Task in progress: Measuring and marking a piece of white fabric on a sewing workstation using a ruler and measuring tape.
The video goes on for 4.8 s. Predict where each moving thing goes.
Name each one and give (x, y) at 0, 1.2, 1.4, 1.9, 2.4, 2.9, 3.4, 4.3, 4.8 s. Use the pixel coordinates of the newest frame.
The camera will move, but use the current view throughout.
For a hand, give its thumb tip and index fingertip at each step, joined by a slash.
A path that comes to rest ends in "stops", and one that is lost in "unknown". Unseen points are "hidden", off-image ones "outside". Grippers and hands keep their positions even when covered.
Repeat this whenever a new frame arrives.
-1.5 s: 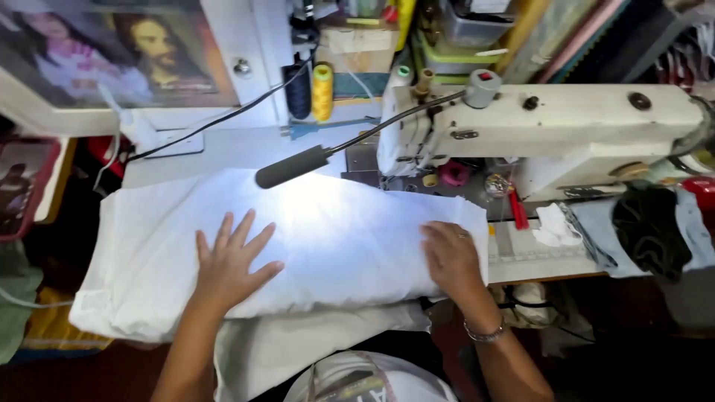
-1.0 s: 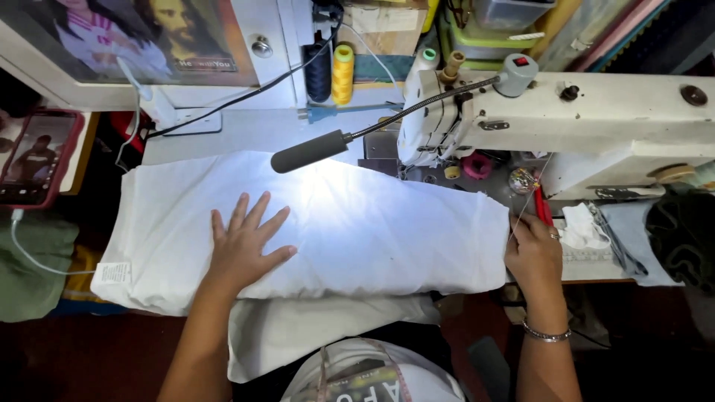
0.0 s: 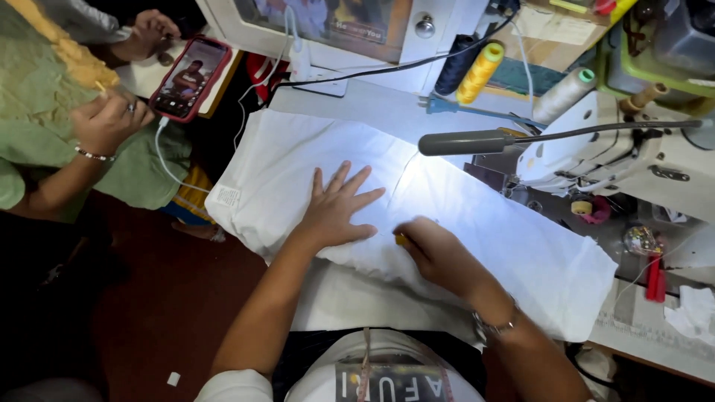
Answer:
yellow tailor's chalk: (400, 238) (436, 222) (559, 254) hidden hidden hidden hidden hidden hidden
clear straight ruler: (654, 324) (654, 324) (654, 324) (654, 324) (654, 324) (654, 324) (654, 324) (686, 345) (700, 343)
right hand: (400, 239)/(398, 239) (438, 226)/(429, 210) (557, 258)/(562, 245) (620, 299)/(634, 294) (621, 280)/(634, 275) (620, 296)/(628, 273) (626, 284)/(634, 257) (674, 299)/(657, 266) (702, 309)/(671, 286)

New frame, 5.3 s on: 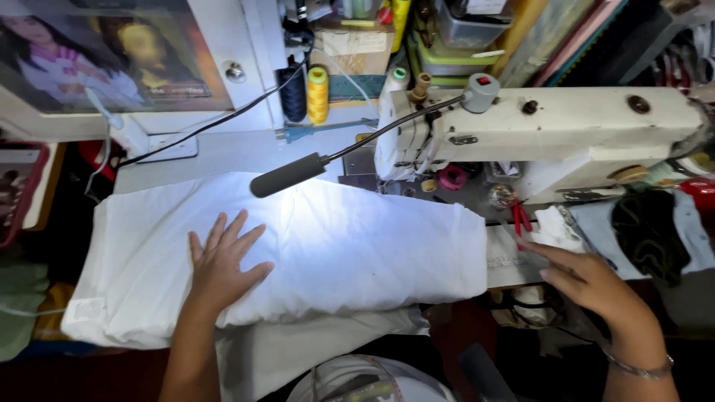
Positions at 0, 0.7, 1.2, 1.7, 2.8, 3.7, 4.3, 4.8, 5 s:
white fabric garment: (288, 255) (284, 253) (289, 257) (291, 260) (274, 248) stops
clear straight ruler: (542, 268) (274, 276) (300, 290) (306, 291) (297, 290) (226, 290) (281, 292) stops
left hand: (271, 265)/(263, 229) (206, 242)/(195, 214) (282, 305)/(281, 293) (282, 307)/(278, 289) (277, 314)/(274, 300) stops
right hand: (542, 269)/(522, 244) (338, 301)/(306, 290) (343, 295)/(309, 287) (314, 243)/(302, 240) (278, 282)/(281, 283) (278, 287)/(280, 296) (293, 282)/(295, 287) (311, 278)/(310, 287) (289, 277)/(287, 283)

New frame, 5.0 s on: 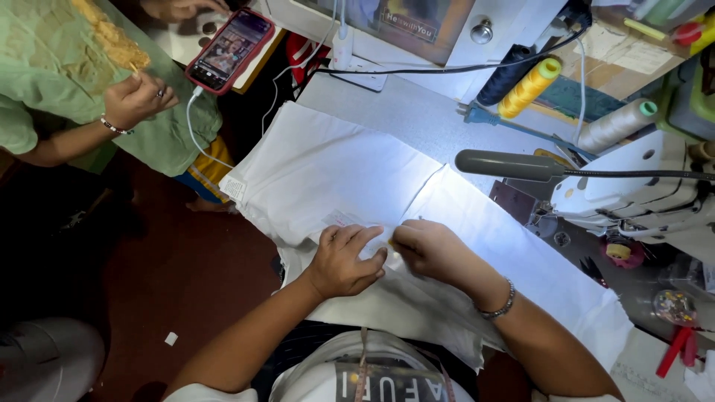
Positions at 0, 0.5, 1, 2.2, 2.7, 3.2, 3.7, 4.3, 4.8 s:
yellow tailor's chalk: hidden hidden hidden hidden hidden (468, 197) hidden hidden (498, 158)
clear straight ruler: (395, 255) (396, 260) (404, 269) (422, 164) (414, 123) (438, 119) stops
left hand: (385, 272)/(380, 258) (384, 273)/(382, 258) (384, 273)/(383, 257) (371, 154)/(373, 156) (367, 135)/(364, 105) (362, 145)/(345, 110) (442, 177)/(459, 147) (424, 167)/(436, 156) (431, 154)/(446, 135)
right hand: (401, 243)/(396, 247) (406, 249)/(398, 253) (415, 249)/(404, 249) (452, 210)/(453, 203) (453, 201)/(452, 189) (461, 194)/(481, 174) (484, 189)/(478, 178) (493, 149)/(484, 139) (432, 186)/(439, 175)

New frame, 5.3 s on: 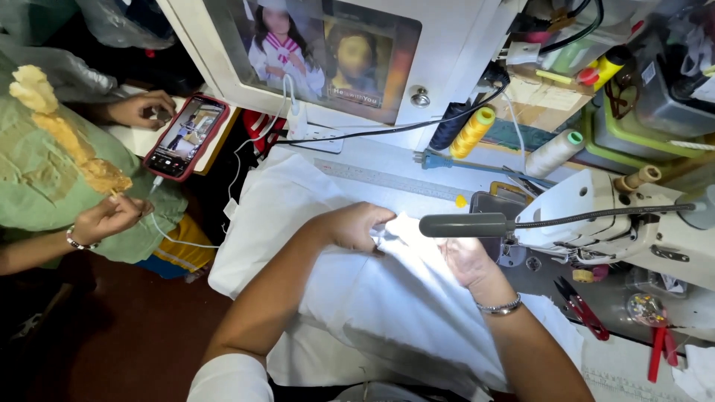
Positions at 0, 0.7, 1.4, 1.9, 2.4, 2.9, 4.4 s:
white fabric garment: (380, 279) (369, 285) (362, 278) (371, 277) stops
left hand: (381, 259)/(396, 234) (364, 250)/(400, 236) (369, 254)/(384, 236) (371, 249)/(390, 220) (368, 246)/(391, 221) (366, 244)/(390, 223) (368, 240)/(394, 219)
right hand: (434, 222)/(422, 223) (400, 269)/(399, 259) (433, 255)/(437, 263) (387, 261)/(397, 271) (389, 257)/(401, 268) (388, 255)/(397, 265) (385, 253)/(390, 260)

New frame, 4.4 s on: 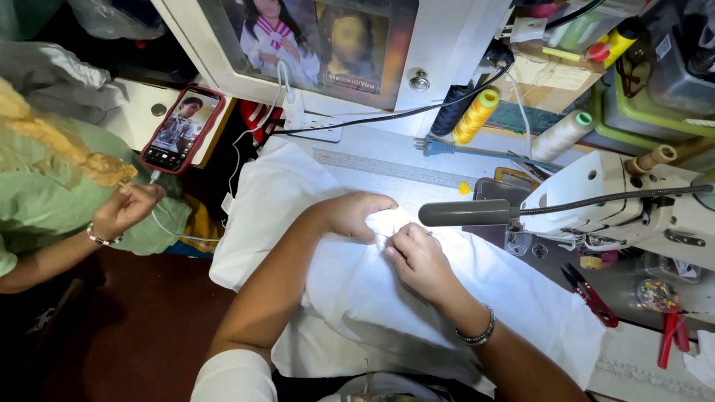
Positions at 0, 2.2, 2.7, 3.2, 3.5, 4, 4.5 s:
white fabric garment: (374, 274) hidden (332, 352) (395, 252) (394, 247) (390, 251) (395, 256)

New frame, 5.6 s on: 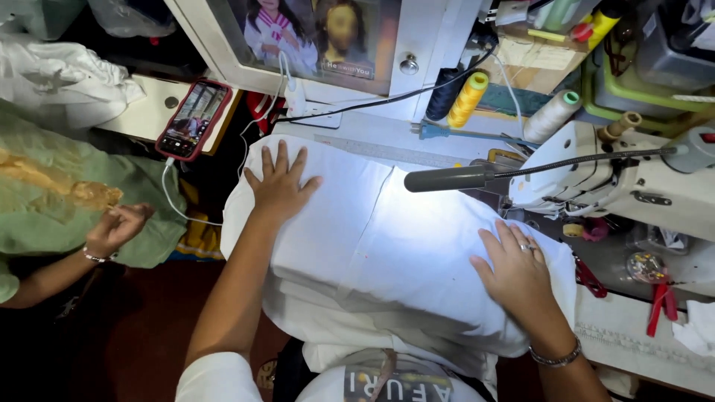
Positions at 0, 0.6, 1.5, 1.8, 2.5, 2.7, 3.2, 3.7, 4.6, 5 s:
white fabric garment: (385, 240) (379, 243) (368, 252) (367, 253) (376, 249) (378, 244) (385, 243) stops
clear straight ruler: (391, 153) (384, 153) (374, 162) (377, 144) (371, 285) (379, 293) (416, 278) (428, 264) (425, 267) (428, 270)
left hand: (317, 178)/(303, 153) (289, 160)/(281, 142) (248, 180)/(252, 167) (265, 179)/(261, 159) (271, 164)/(279, 148) (273, 163)/(283, 150) (275, 158)/(285, 145) (291, 153)/(288, 143) (289, 157)/(285, 142) (286, 158)/(284, 140)
right hand: (473, 259)/(481, 232) (456, 168)/(443, 156) (450, 170)/(448, 168) (430, 182)/(426, 176) (450, 279)/(427, 276) (464, 272)/(443, 264) (456, 287)/(472, 291) (495, 252)/(499, 235) (507, 243)/(509, 229) (513, 239)/(516, 219)

